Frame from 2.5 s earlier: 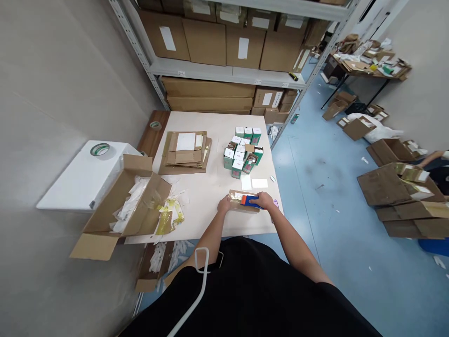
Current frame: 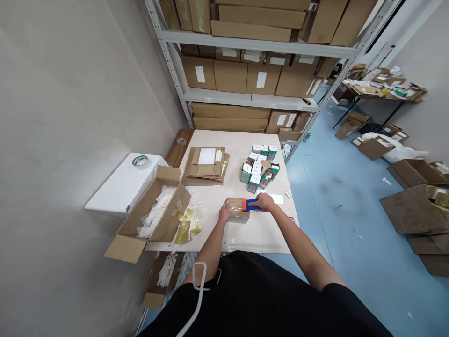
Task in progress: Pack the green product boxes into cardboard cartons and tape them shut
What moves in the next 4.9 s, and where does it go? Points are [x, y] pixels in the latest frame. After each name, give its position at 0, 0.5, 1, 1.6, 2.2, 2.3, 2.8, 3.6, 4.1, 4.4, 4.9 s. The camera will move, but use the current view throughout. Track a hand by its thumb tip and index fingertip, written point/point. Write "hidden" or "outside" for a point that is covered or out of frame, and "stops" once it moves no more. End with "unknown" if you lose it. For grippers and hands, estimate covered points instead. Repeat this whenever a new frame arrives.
small brown cardboard carton: [238, 209] [245, 209] [239, 209] [231, 209] [239, 214] [245, 215] [253, 217] [250, 215] [238, 211] [231, 211] [231, 209]
orange and blue tape dispenser: [251, 205] [271, 209] [272, 212] [235, 207] [236, 211] [242, 212] [265, 217] [280, 221] [251, 210] [232, 205] [240, 205]
right hand: [247, 205]/[256, 204] [270, 209]/[279, 211] [272, 212]/[281, 216] [235, 206]/[242, 210] [234, 211]/[243, 210] [240, 212]/[249, 212] [261, 216]/[270, 217] [279, 221]/[286, 224] [251, 210]/[260, 213] [231, 205]/[240, 206] [238, 206]/[247, 206]

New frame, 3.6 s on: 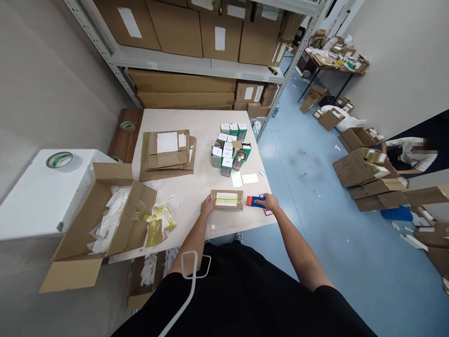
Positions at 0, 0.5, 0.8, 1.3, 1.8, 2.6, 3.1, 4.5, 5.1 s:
small brown cardboard carton: [227, 200] [215, 199] [208, 201] [207, 199] [205, 198] [202, 199] [206, 198] [208, 191] [210, 199]
orange and blue tape dispenser: [256, 201] [227, 197] [206, 196] [216, 194] [230, 194] [250, 202] stops
left hand: [212, 195]/[213, 195] [195, 192]/[192, 189] [195, 190]/[197, 190] [192, 196]/[197, 195] [190, 195]/[196, 196] [190, 195]/[194, 197] [196, 196]/[194, 189] [213, 211]/[218, 199] [212, 215]/[218, 205]
right hand: [254, 201]/[262, 202] [226, 197]/[235, 199] [203, 197]/[214, 195] [212, 196]/[222, 193] [229, 195]/[238, 195] [242, 205]/[243, 201] [208, 199]/[217, 188] [238, 183]/[241, 181] [238, 184]/[242, 181]

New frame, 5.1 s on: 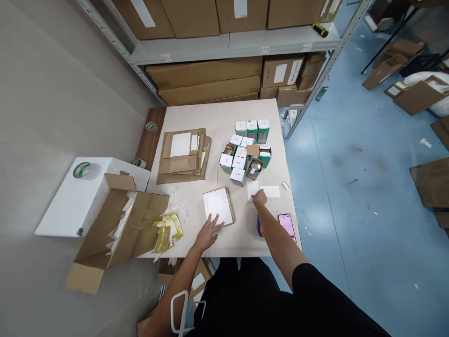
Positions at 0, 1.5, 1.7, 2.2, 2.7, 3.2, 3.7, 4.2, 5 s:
white shipping label: [253, 189] [254, 192] [249, 193] [228, 188] [231, 195] [220, 196] [220, 197] [221, 201] [219, 215]
translucent label backing sheet: hidden hidden hidden [259, 195] [273, 188] stops
left hand: [215, 234]/[224, 223] [247, 189]/[249, 191] [239, 188]/[242, 188] [221, 185]/[218, 187] [233, 203]/[230, 199] [220, 205]/[220, 200] [220, 208]/[221, 201] [223, 207]/[214, 193] [211, 226]/[218, 221]
right hand: [252, 196]/[258, 192] [261, 199]/[261, 195] [259, 198]/[257, 197] [261, 192]/[258, 192] [242, 201]/[240, 197] [237, 210]/[237, 207] [237, 213]/[237, 211] [237, 217]/[238, 215] [221, 225]/[222, 224]

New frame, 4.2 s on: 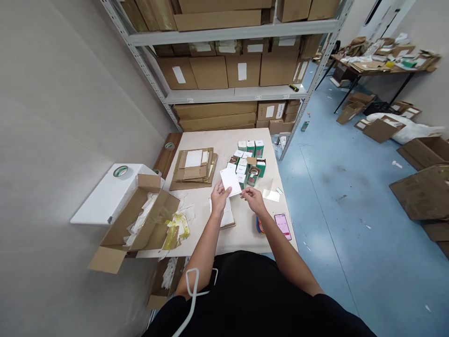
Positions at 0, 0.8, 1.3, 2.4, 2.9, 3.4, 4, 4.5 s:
white shipping label: [231, 182] [230, 191] [174, 224] outside [46, 332] [167, 220] [218, 212] [222, 209]
left hand: [232, 187]/[224, 181] [223, 198]/[227, 200] [172, 225]/[179, 227] outside outside/[53, 328] [169, 236]/[160, 228] [214, 214]/[211, 215] [219, 215]/[216, 216]
right hand: [241, 192]/[242, 194] [230, 200]/[231, 201] [181, 222]/[188, 223] [79, 326]/[90, 318] [46, 327]/[67, 324] unknown

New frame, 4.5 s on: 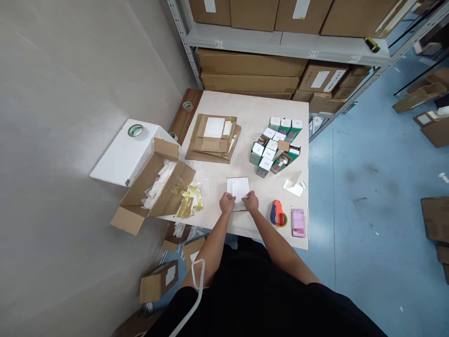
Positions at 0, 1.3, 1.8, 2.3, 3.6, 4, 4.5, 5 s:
small brown cardboard carton: [239, 194] [237, 193] [229, 193] [228, 193] [129, 245] [102, 313] outside outside
white shipping label: [239, 192] [240, 189] [227, 186] hidden hidden hidden hidden hidden
left hand: [234, 198]/[232, 198] [238, 202]/[237, 189] [220, 209]/[219, 192] [218, 219]/[216, 200] outside outside outside outside
right hand: [244, 199]/[247, 197] [244, 204]/[248, 199] [227, 220]/[228, 203] [226, 215]/[225, 203] outside outside outside outside

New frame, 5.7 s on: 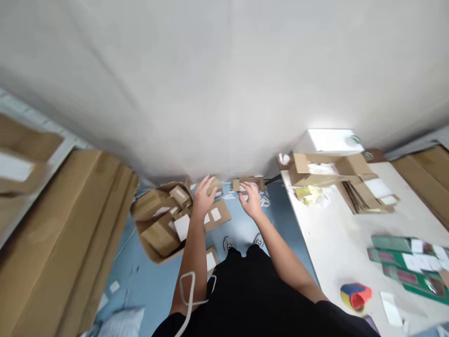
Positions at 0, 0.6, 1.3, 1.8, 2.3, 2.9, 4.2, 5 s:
orange and blue tape dispenser: [356, 296] [356, 296] [356, 296] [355, 286] [381, 245] [381, 188] [337, 131] [361, 125]
left hand: [215, 188]/[214, 178] [340, 202]/[345, 196] [392, 251]/[399, 250] [368, 234]/[371, 233] [392, 223]/[399, 225] [402, 167]/[398, 171] [371, 87]/[379, 75] [396, 169]/[407, 166]
right hand: [241, 194]/[239, 184] [338, 224]/[340, 216] [384, 284]/[382, 281] [347, 277]/[347, 283] [368, 246]/[372, 248] [367, 195]/[368, 194] [326, 139]/[328, 139] [385, 184]/[390, 181]

